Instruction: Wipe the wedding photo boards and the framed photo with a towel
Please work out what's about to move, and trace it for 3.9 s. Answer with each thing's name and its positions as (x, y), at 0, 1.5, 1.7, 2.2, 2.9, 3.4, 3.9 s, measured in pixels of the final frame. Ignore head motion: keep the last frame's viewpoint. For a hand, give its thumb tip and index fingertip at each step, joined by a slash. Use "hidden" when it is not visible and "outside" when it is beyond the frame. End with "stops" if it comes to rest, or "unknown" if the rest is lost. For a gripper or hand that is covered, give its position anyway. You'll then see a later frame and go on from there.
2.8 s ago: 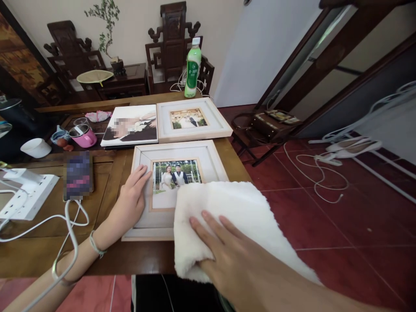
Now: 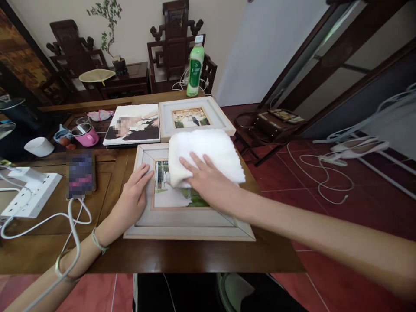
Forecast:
white fluffy towel: (204, 157) (198, 218) (195, 174) (191, 166) (193, 160) (192, 188) (189, 170)
right hand: (196, 181)/(186, 181) (186, 253)/(178, 257) (191, 200)/(178, 204) (184, 193)/(175, 195) (187, 186)/(175, 191) (176, 222)/(174, 223) (180, 196)/(174, 201)

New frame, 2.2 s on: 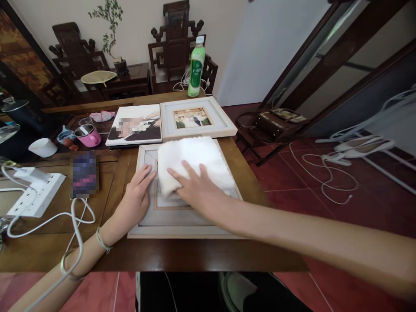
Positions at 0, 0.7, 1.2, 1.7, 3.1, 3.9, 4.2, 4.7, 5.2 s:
white fluffy towel: (194, 166) (195, 160) (195, 188) (191, 170) (220, 191) (237, 172) (226, 148) (224, 215) (207, 155)
right hand: (187, 193)/(178, 195) (189, 186)/(178, 190) (179, 221)/(177, 222) (183, 195)/(177, 200) (202, 226)/(196, 228) (240, 198)/(217, 203) (228, 169)/(209, 173) (201, 249)/(197, 255) (197, 174)/(182, 174)

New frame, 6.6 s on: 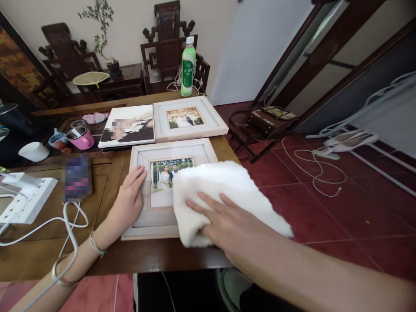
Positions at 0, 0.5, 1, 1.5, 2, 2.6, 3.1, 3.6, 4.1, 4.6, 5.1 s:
white fluffy towel: (222, 201) (206, 151) (202, 159) (214, 189) (194, 152) (207, 209) (181, 158) (209, 193) (174, 167) (215, 172) (165, 160)
left hand: (138, 188)/(149, 172) (138, 188)/(149, 171) (138, 189)/(149, 172) (138, 188)/(149, 171) (138, 189)/(150, 173) (138, 189)/(150, 172) (138, 190)/(150, 172) (138, 190)/(149, 172) (138, 186)/(140, 165) (140, 187)/(149, 173) (142, 184)/(142, 163)
right hand: (209, 227)/(199, 233) (199, 174)/(189, 175) (209, 177)/(185, 180) (201, 216)/(195, 220) (195, 175)/(180, 177) (193, 242)/(184, 243) (174, 184)/(168, 188) (208, 224)/(191, 225) (171, 197)/(161, 200) (215, 198)/(193, 197) (150, 187)/(143, 186)

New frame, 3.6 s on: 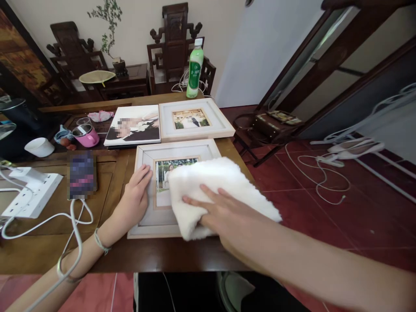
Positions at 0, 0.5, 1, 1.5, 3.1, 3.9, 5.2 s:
white fluffy towel: (216, 195) (180, 167) (222, 173) (171, 160) (202, 145) hidden (220, 154)
left hand: (143, 188)/(155, 171) (144, 185)/(146, 164) (146, 186)/(155, 172) (148, 183)/(149, 161) (141, 195)/(160, 184) (141, 192)/(157, 177) (141, 188)/(154, 174)
right hand: (214, 226)/(196, 226) (177, 197)/(165, 199) (221, 199)/(198, 198) (156, 186)/(148, 184) (203, 164)/(187, 168) unknown

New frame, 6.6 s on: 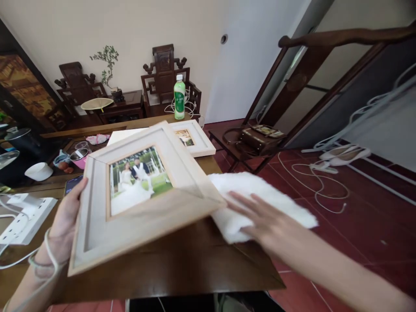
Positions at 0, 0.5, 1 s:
white fluffy towel: (255, 205) (236, 230) (236, 230)
framed wedding photo, couple on green lawn: (138, 179) (166, 150) (213, 132)
right hand: (249, 226)/(238, 238) (263, 140)/(229, 157) (268, 150)/(269, 141)

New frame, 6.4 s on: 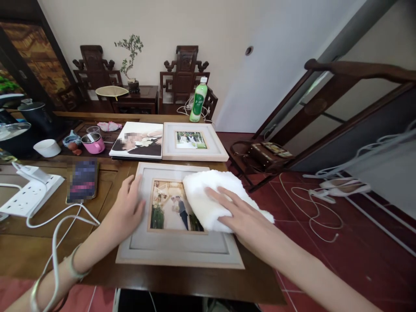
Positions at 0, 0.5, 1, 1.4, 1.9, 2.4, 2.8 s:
white fluffy towel: (218, 198) (213, 170) (210, 173) (210, 170) (224, 247) (208, 161) (216, 220)
left hand: (142, 199)/(142, 176) (143, 189)/(155, 181) (146, 192)/(153, 183) (145, 198)/(159, 188) (144, 198)/(156, 183) stops
right hand: (238, 221)/(222, 226) (230, 186)/(215, 191) (211, 192)/(199, 191) (213, 188)/(196, 185) (208, 274)/(202, 274) (215, 182)/(194, 179) (199, 249)/(194, 246)

